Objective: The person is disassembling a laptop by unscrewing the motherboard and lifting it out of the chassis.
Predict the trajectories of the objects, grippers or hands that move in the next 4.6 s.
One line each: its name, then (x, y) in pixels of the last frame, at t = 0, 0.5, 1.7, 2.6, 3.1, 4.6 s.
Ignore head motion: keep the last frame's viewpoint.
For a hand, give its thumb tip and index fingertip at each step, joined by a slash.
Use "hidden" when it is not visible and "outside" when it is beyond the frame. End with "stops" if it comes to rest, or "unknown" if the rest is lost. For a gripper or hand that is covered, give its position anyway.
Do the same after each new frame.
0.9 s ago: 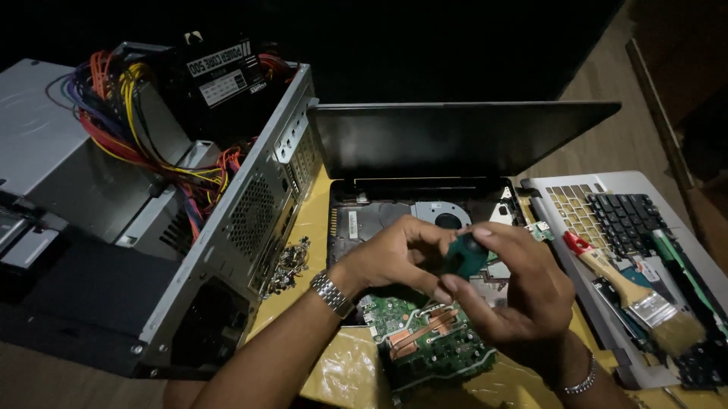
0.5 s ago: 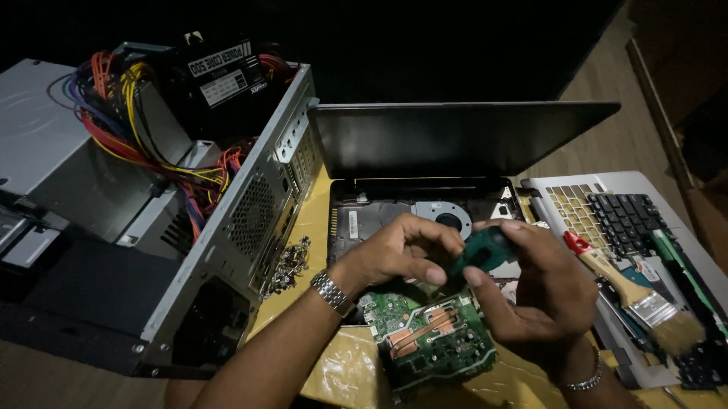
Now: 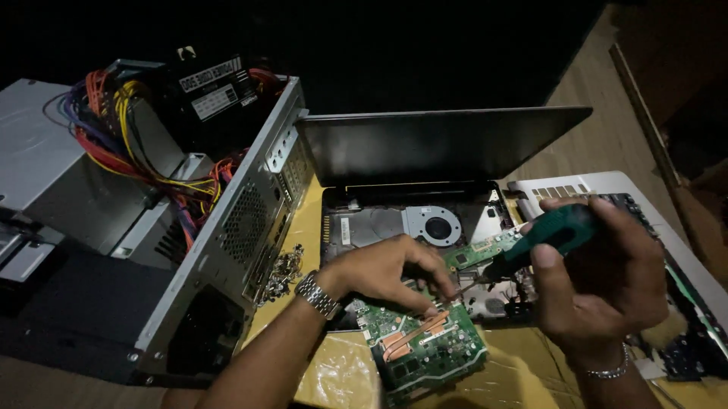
green-handled screwdriver: (535, 243) (600, 247) outside (494, 269) (484, 288) (465, 305)
green laptop motherboard with copper heat pipe: (425, 320) (433, 320) (458, 309) (441, 328) (434, 326) (419, 314)
left hand: (435, 314)/(451, 298) (457, 306)/(457, 301) (597, 363)/(588, 358) (399, 394)/(447, 306) (424, 334)/(450, 303) (400, 347)/(433, 292)
right hand: (548, 243)/(589, 207) (617, 252)/(691, 210) outside (481, 282)/(506, 236) (463, 308)/(494, 262) (449, 322)/(481, 277)

